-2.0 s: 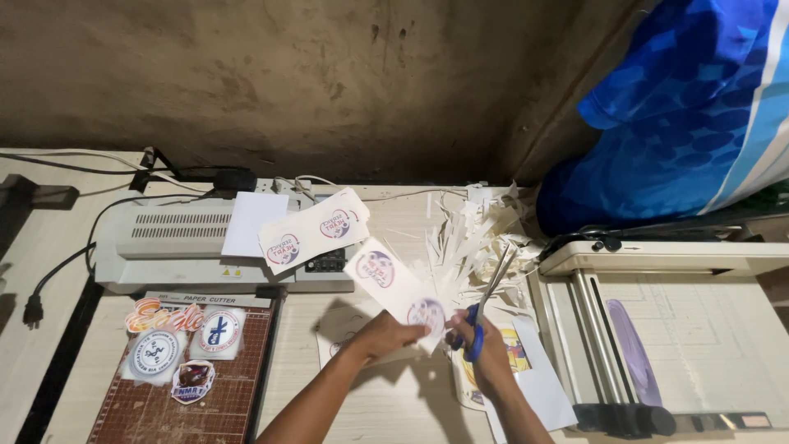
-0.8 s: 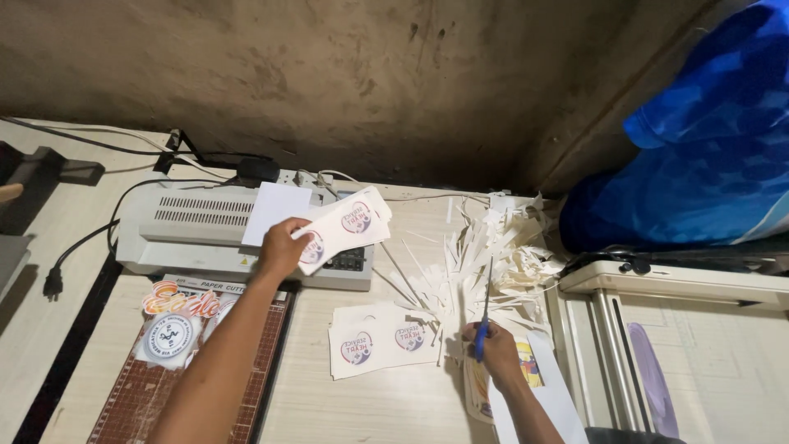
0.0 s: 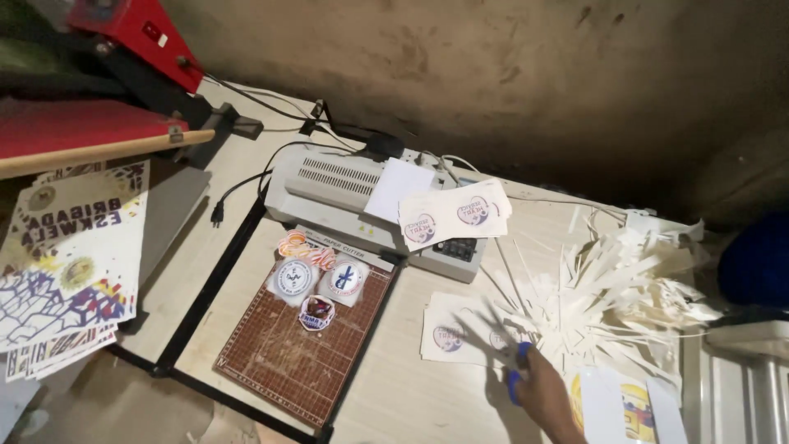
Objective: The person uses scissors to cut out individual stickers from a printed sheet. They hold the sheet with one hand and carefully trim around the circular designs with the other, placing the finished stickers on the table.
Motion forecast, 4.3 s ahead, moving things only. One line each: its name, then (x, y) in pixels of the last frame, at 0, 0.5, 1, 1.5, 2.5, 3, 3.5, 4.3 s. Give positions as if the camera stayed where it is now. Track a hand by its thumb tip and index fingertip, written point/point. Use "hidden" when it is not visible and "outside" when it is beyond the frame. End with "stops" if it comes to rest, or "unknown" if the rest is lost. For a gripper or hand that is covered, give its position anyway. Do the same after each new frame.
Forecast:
blue-handled scissors: (508, 360) (477, 344) (469, 348) (543, 343) (577, 369) (577, 373) (604, 351) (536, 376)
white sheet with two round heart logos: (471, 339) (471, 339) (471, 339) (471, 339) (471, 339) (498, 343) (501, 313) (479, 280)
left hand: (408, 301)/(410, 288) (571, 378)/(572, 358) (594, 388)/(612, 374) (506, 333)/(509, 326) (465, 354)/(465, 362) (473, 340)/(482, 335) (477, 329)/(471, 321) (529, 298)/(514, 274)
right hand: (504, 367)/(518, 355) (492, 368)/(492, 343) (491, 358)/(493, 348) (528, 356)/(535, 349) (551, 370)/(553, 370) (562, 360)/(551, 369) (561, 353)/(568, 344) (507, 397)/(512, 386)

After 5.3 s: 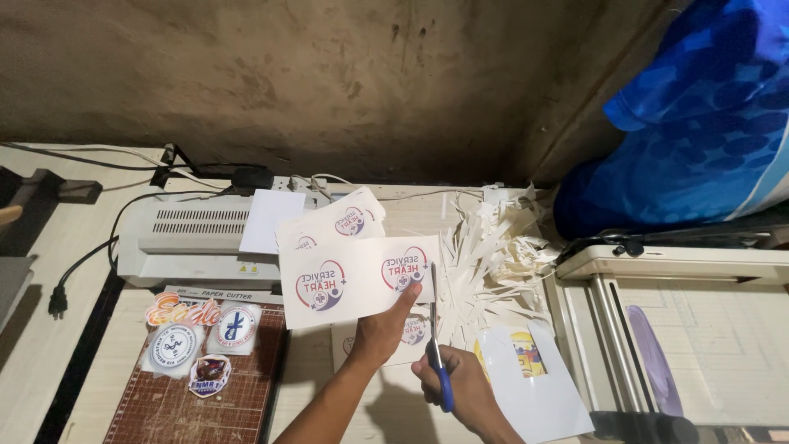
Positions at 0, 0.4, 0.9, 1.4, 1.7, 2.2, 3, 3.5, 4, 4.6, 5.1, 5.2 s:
blue-handled scissors: (435, 348) (457, 338) (464, 345) (471, 326) (460, 334) (448, 342) (430, 350) (431, 350) (436, 337) (441, 343) stops
white sheet with two round heart logos: (360, 280) (389, 287) (405, 289) (418, 320) (407, 311) (400, 271) (391, 244) (394, 245) (406, 260) (411, 270) (397, 257) (403, 265)
left hand: (418, 287)/(410, 273) (444, 305)/(438, 292) (446, 310)/(442, 298) (428, 339)/(433, 312) (394, 282)/(399, 273) (403, 304)/(398, 294) (399, 281)/(395, 270) (401, 283)/(393, 262) (410, 300)/(405, 273) (413, 307)/(409, 281) (402, 297)/(394, 274) (406, 303)/(397, 273)
right hand: (415, 363)/(423, 374) (435, 350)/(440, 362) (445, 352)/(450, 366) (448, 337)/(454, 337) (436, 345)/(445, 347) (428, 350)/(432, 348) (413, 371)/(418, 378) (412, 369)/(422, 381) (416, 355)/(424, 364) (417, 350)/(428, 364) (415, 378)/(422, 384) (417, 368)/(423, 375)

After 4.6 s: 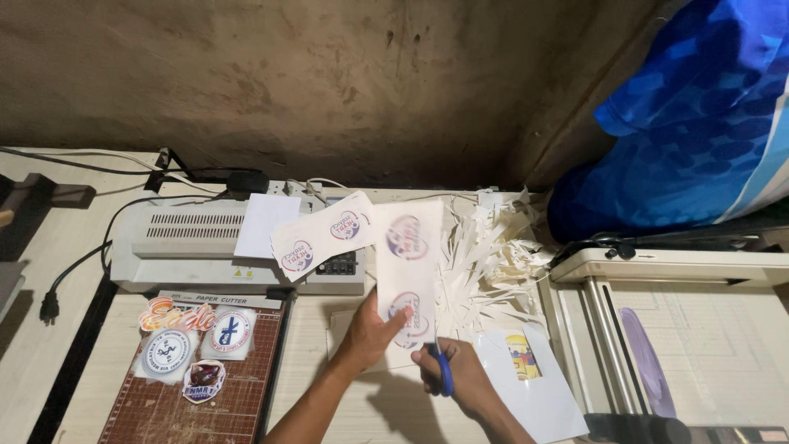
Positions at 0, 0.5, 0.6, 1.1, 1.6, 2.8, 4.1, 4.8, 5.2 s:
blue-handled scissors: (438, 345) (431, 353) (433, 349) (450, 345) (448, 342) (492, 300) (427, 348) (431, 345) (436, 345)
white sheet with two round heart logos: (408, 273) (394, 259) (400, 267) (415, 287) (416, 287) (434, 329) (357, 284) (365, 283) (371, 285)
left hand: (409, 309)/(405, 284) (399, 299)/(391, 277) (403, 306)/(394, 276) (418, 327)/(412, 297) (420, 326)/(416, 298) (414, 353)/(421, 317) (407, 289)/(408, 282) (415, 287)/(417, 283) (417, 291)/(417, 282)
right hand: (414, 353)/(425, 366) (413, 380)/(419, 387) (414, 370)/(420, 377) (423, 341)/(423, 354) (421, 341)/(428, 357) (471, 302)/(471, 308) (407, 371)/(413, 374) (410, 360)/(421, 372) (414, 359)/(422, 368)

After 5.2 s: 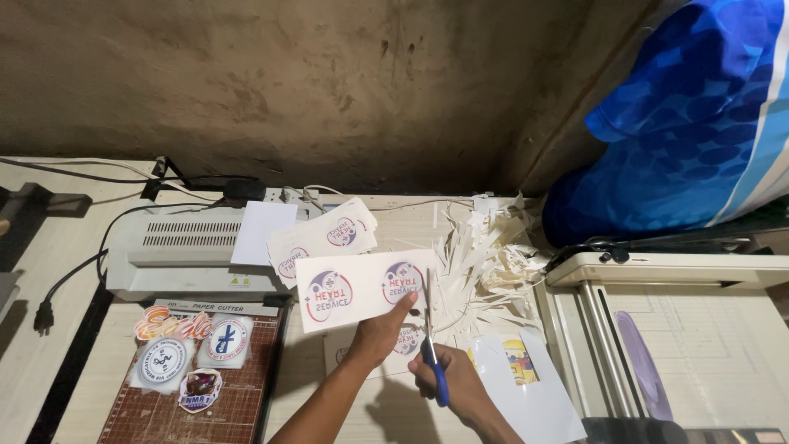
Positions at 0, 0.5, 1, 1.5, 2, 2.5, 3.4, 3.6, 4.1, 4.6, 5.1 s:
blue-handled scissors: (432, 348) (443, 338) (470, 319) (437, 340) (424, 351) (423, 351) (432, 338) (431, 338) (442, 341) (443, 342) (452, 333)
white sheet with two round heart logos: (366, 289) (386, 295) (412, 291) (387, 257) (389, 250) (391, 251) (404, 269) (403, 269) (413, 282) (414, 286) (422, 301)
left hand: (412, 294)/(411, 285) (430, 309)/(427, 302) (416, 343)/(433, 322) (397, 302)/(392, 295) (399, 294)/(396, 284) (401, 293)/(396, 280) (412, 312)/(406, 285) (412, 311)/(407, 286) (418, 326)/(416, 304) (420, 330)/(418, 309) (426, 348)/(427, 323)
right hand: (410, 362)/(417, 371) (422, 349)/(428, 361) (445, 329)/(448, 328) (417, 357)/(419, 358) (405, 377)/(411, 382) (406, 375)/(412, 383) (411, 357)/(418, 365) (409, 355)/(420, 369) (417, 346)/(423, 359) (415, 338)/(425, 358) (428, 326)/(425, 335)

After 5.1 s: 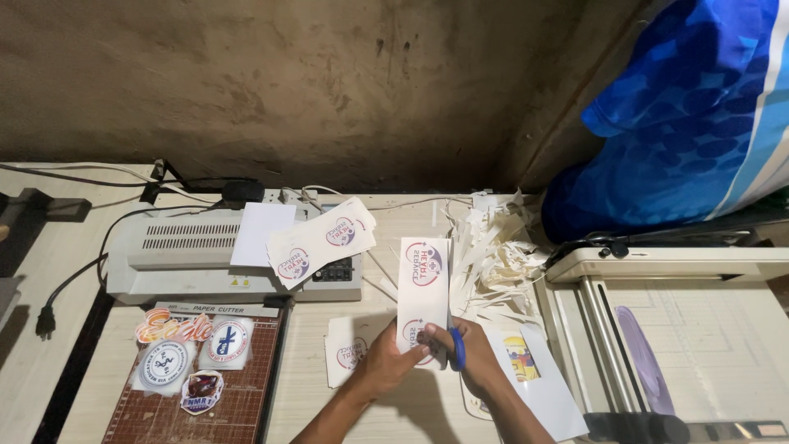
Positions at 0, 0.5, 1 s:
blue-handled scissors: (454, 333) (458, 330) (454, 317)

